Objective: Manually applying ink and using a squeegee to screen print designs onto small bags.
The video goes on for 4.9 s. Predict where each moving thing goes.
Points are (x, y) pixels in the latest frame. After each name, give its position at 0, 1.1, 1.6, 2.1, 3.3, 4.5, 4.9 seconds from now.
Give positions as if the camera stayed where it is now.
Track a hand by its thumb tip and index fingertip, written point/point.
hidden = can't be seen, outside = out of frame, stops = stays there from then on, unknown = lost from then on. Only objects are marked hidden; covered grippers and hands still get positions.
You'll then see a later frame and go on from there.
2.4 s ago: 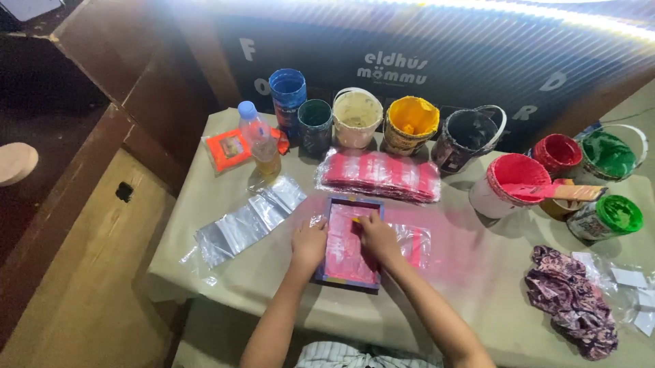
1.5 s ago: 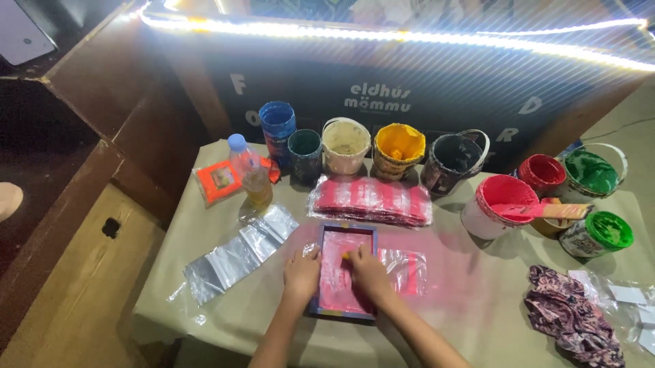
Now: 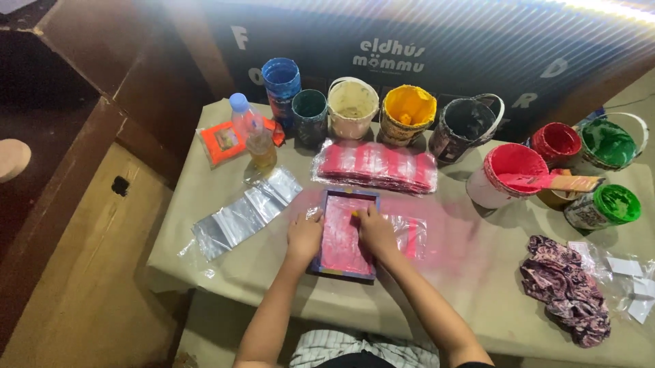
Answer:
small yellow squeegee: (356, 216) (349, 252) (337, 232) (360, 212) (341, 226) (357, 233) (351, 231)
left hand: (319, 225)/(323, 221) (322, 227)/(326, 219) (311, 240)/(324, 219) (310, 249)/(323, 218) (314, 234)/(325, 217) stops
right hand: (360, 221)/(359, 215) (353, 264)/(350, 251) (342, 241)/(337, 232) (364, 216)/(363, 211) (339, 235)/(341, 228) (361, 240)/(359, 232) (352, 238)/(353, 232)

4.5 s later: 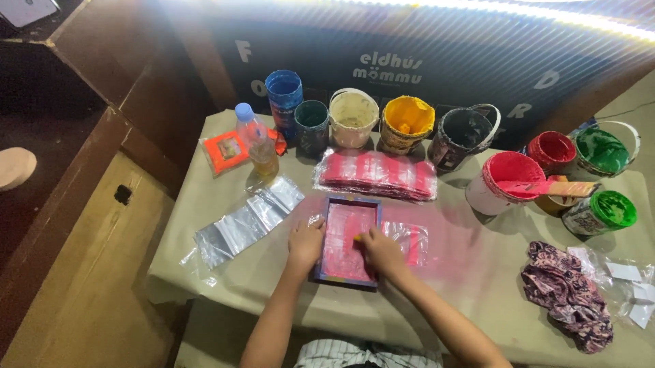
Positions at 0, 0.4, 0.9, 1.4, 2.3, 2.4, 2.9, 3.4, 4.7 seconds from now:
small yellow squeegee: (358, 240) (352, 238) (358, 226) (348, 270) (352, 265) (343, 257) (341, 274) (369, 274) (347, 238)
left hand: (315, 239)/(326, 226) (317, 238)/(327, 227) (323, 231)/(326, 227) (325, 228)/(325, 225) (321, 235)/(326, 228) (321, 236)/(327, 228) (320, 237)/(328, 227) (322, 234)/(327, 227) (324, 225)/(324, 221)
right hand: (363, 247)/(360, 239) (354, 246)/(354, 240) (358, 231)/(360, 226) (353, 274)/(351, 267) (362, 273)/(354, 262) (349, 262)/(343, 252) (347, 266)/(336, 269) (372, 269)/(365, 270) (345, 248)/(344, 240)

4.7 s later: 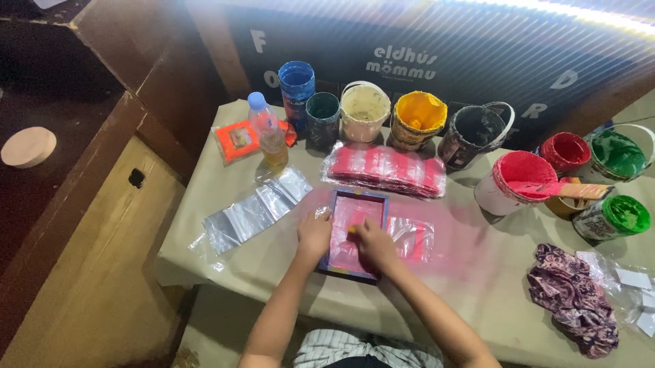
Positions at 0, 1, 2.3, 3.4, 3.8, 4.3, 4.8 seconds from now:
small yellow squeegee: (353, 231) (354, 257) (346, 232) (358, 249) (366, 218) (359, 248) (351, 247)
right hand: (351, 241)/(350, 233) (360, 264)/(355, 254) (345, 238)/(345, 230) (360, 255)/(360, 247) (371, 221)/(368, 216) (364, 255)/(361, 248) (355, 258)/(352, 247)

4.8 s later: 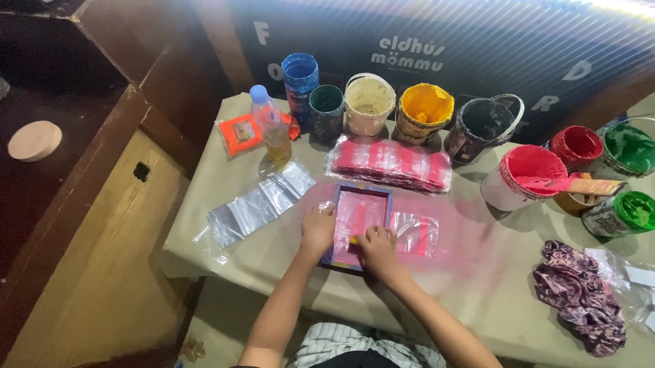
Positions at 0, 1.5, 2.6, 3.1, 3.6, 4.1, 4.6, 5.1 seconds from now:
small yellow squeegee: (354, 241) (336, 240) (343, 250) (356, 195) (378, 187) stops
left hand: (337, 208)/(338, 206) (333, 217)/(336, 214) (337, 208)/(337, 206) (338, 211)/(337, 208) (328, 227)/(336, 213) (338, 241)/(328, 217) (333, 233)/(327, 219) (333, 234)/(327, 220)
right hand: (358, 252)/(356, 241) (341, 249)/(342, 239) (352, 255)/(352, 246) (367, 199)/(367, 186) (398, 208)/(405, 195) (432, 226)/(436, 224) (436, 227)/(440, 218) (438, 227)/(447, 214)

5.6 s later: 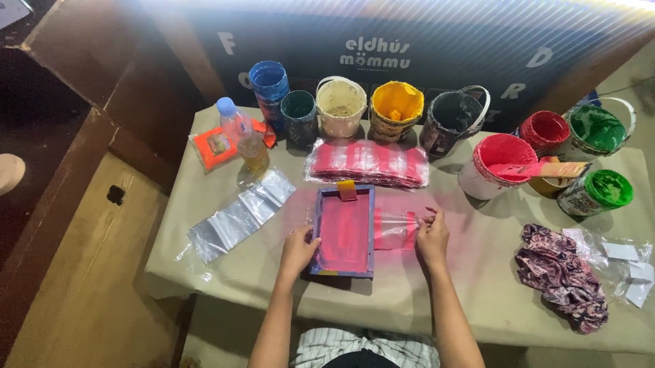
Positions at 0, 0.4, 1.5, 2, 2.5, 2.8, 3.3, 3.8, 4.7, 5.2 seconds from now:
small yellow squeegee: (347, 189) (347, 189) (347, 189) (347, 189) (347, 189) (351, 192) (343, 195) (335, 251) (324, 248) (335, 204)
blue screen printing frame: (344, 231) (321, 227) (345, 231) stops
clear plastic bag strip with pink print: (387, 230) (373, 229) (397, 229) stops
left hand: (319, 239)/(313, 228) (298, 237)/(291, 224) (320, 238)/(314, 224) (319, 238)/(313, 224) (320, 239)/(314, 222) (313, 238)/(319, 222) (309, 247)/(319, 224) (309, 245)/(319, 222) stops
right hand: (422, 221)/(428, 208) (430, 222)/(441, 208) (455, 226)/(464, 213) (455, 227)/(464, 213) (452, 215)/(461, 200) (360, 197)/(359, 177) (343, 202)/(343, 196) (346, 253)/(343, 249) (335, 253)/(334, 247) (345, 205)/(345, 202)

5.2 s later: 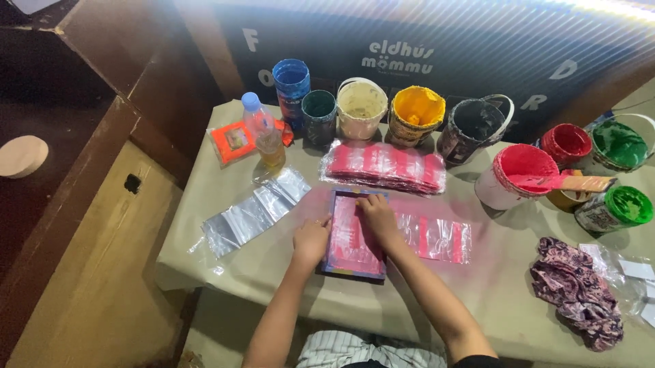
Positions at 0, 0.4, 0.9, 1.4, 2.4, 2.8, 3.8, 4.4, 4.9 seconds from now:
small yellow squeegee: (360, 206) (336, 229) (366, 244) (353, 230) (358, 252) (371, 233) (362, 212) (361, 207) (368, 246)
right hand: (357, 209)/(357, 206) (337, 236)/(334, 233) (363, 245)/(365, 242) (352, 237)/(351, 229) (358, 254)/(358, 247) (373, 233)/(372, 231) (361, 215)/(363, 212) (360, 213)/(359, 207) (371, 248)/(368, 244)

